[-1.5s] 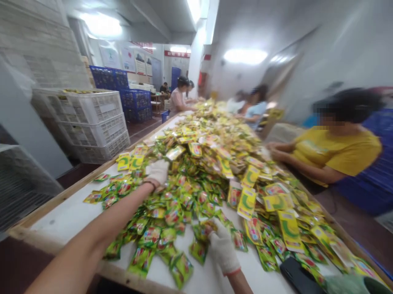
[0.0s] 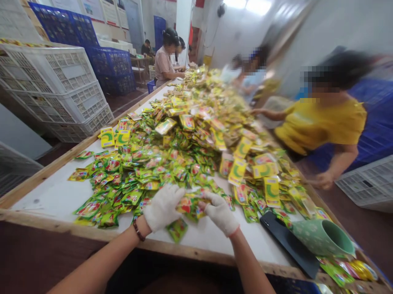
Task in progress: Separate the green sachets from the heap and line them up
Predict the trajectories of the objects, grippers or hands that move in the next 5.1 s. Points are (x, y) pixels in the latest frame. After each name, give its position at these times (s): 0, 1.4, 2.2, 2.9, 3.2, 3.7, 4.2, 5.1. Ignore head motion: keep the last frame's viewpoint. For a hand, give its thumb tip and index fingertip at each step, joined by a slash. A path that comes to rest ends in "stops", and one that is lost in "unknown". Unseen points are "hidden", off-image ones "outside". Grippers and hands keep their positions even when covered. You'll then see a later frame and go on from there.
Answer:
bundle of green sachets: (193, 205) (202, 223) (200, 231) (217, 234) stops
bundle of green sachets: hidden hidden hidden hidden hidden (213, 191) (199, 196) (216, 187)
yellow pack with green crescent: (238, 171) (238, 171) (238, 171) (238, 171) (238, 171) (238, 171) (238, 171) (219, 171)
left hand: (180, 209)/(184, 194) (195, 220)/(197, 203) (200, 212)/(200, 215) (186, 196)/(188, 198) (173, 158)/(175, 160) (179, 163)/(177, 164) (202, 198)/(198, 195) (209, 185)/(213, 184)
right hand: (199, 202)/(198, 202) (210, 214)/(211, 207) (207, 213)/(205, 218) (221, 206)/(220, 213) (209, 191)/(206, 185) (213, 191)/(212, 190) (203, 196)/(203, 191) (222, 196)/(213, 188)

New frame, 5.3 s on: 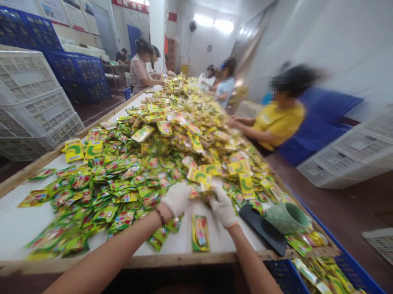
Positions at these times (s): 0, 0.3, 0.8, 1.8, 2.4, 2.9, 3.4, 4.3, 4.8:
bundle of green sachets: (198, 193) (194, 194) (185, 205) (184, 205) (181, 212) (172, 235) (171, 238) (177, 234) (179, 236)
left hand: (189, 197)/(191, 193) (189, 203)/(189, 189) (180, 210)/(182, 197) (178, 213)/(183, 197) (184, 214)/(182, 202) (176, 226)/(180, 219) (177, 218)/(176, 224) (147, 204)/(148, 209) (128, 198)/(125, 195)
right hand: (209, 196)/(207, 190) (214, 184)/(214, 184) (197, 196)/(195, 193) (193, 201)/(190, 202) (186, 213)/(191, 218) (185, 219)/(182, 217) (185, 217)/(181, 221) (193, 209)/(197, 219) (183, 207)/(181, 204)

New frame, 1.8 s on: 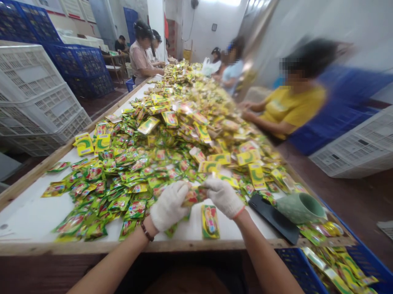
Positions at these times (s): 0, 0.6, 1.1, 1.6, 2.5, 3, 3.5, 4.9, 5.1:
bundle of green sachets: (194, 196) (192, 203) (184, 225) (183, 227) (189, 224) (192, 226) stops
bundle of green sachets: hidden hidden hidden hidden hidden hidden (172, 199) (196, 175) (196, 190)
left hand: (187, 203)/(192, 187) (193, 204)/(191, 193) (186, 215)/(189, 209) (187, 208)/(186, 213) (157, 194)/(158, 199) (138, 188)/(135, 186) (158, 191)/(157, 196) (195, 195)/(186, 169) (197, 208)/(202, 180)
right hand: (202, 191)/(198, 193) (195, 203)/(200, 207) (194, 208)/(192, 207) (195, 207)/(191, 210) (202, 199)/(206, 209) (192, 197)/(189, 194) (179, 197)/(177, 193) (200, 172)/(195, 170) (206, 185)/(192, 185)

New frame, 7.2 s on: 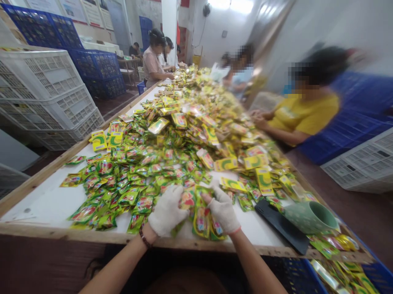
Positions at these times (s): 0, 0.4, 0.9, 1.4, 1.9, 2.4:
bundle of green sachets: (190, 200) (192, 201) (192, 203) (188, 207) (184, 222) (183, 223)
left hand: (185, 207)/(185, 195) (185, 206)/(188, 196) (186, 207)/(189, 194) (185, 206)/(188, 199) (180, 210)/(183, 207) (183, 205)/(181, 212)
right hand: (203, 193)/(201, 184) (200, 194)/(197, 192) (202, 201)/(194, 200) (190, 207)/(189, 210) (189, 205)/(188, 207) (189, 206)/(187, 212)

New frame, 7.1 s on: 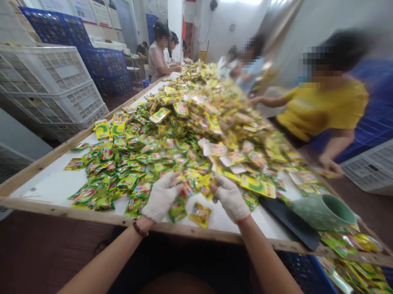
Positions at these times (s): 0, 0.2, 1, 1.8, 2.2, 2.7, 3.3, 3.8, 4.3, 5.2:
bundle of yellow-green sachets: (203, 185) (195, 190) (202, 206) (235, 197) (225, 196) (245, 199) (216, 194) (210, 201) (212, 202) (220, 215)
left hand: (186, 184)/(182, 178) (188, 188)/(185, 186) (206, 201)/(200, 198) (233, 195)/(227, 194) (227, 192)/(220, 193) (226, 176)/(232, 174) (206, 197)/(201, 164) (198, 207)/(204, 191) (203, 206)/(209, 193) (221, 207)/(220, 195)
right hand: (209, 183)/(208, 181) (201, 187)/(201, 188) (204, 200)/(205, 189) (242, 192)/(239, 195) (230, 189)/(228, 188) (243, 194)/(240, 195) (222, 192)/(219, 192) (217, 197)/(216, 195) (221, 198)/(216, 200) (233, 205)/(232, 197)

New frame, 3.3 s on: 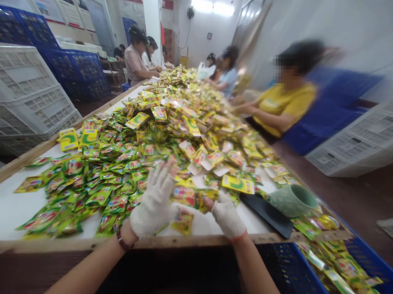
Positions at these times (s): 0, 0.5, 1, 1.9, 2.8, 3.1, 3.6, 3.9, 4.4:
bundle of yellow-green sachets: (198, 198) (193, 207) (194, 207) (204, 219) (204, 221) (206, 221) (221, 217) (221, 217) hidden
yellow sachet: (183, 223) hidden hidden hidden hidden hidden (194, 222) (188, 211) (198, 213)
green sachet: hidden hidden hidden (213, 185) (213, 185) (213, 185) (211, 184) (213, 196) (206, 210)
left hand: (187, 203)/(179, 170) (181, 214)/(186, 197) (185, 213)/(190, 198) (203, 211)/(202, 199) (200, 209)/(202, 215) (198, 217)/(208, 216) (187, 218)/(189, 215) (187, 203)/(186, 210) (207, 210)/(203, 201)
right hand: (202, 196)/(200, 196) (198, 202)/(198, 199) (202, 202)/(197, 205) (214, 207)/(214, 199) (212, 209)/(208, 210) (213, 216)/(205, 214) (214, 187)/(212, 186) (211, 192)/(210, 194) (204, 210)/(203, 206)

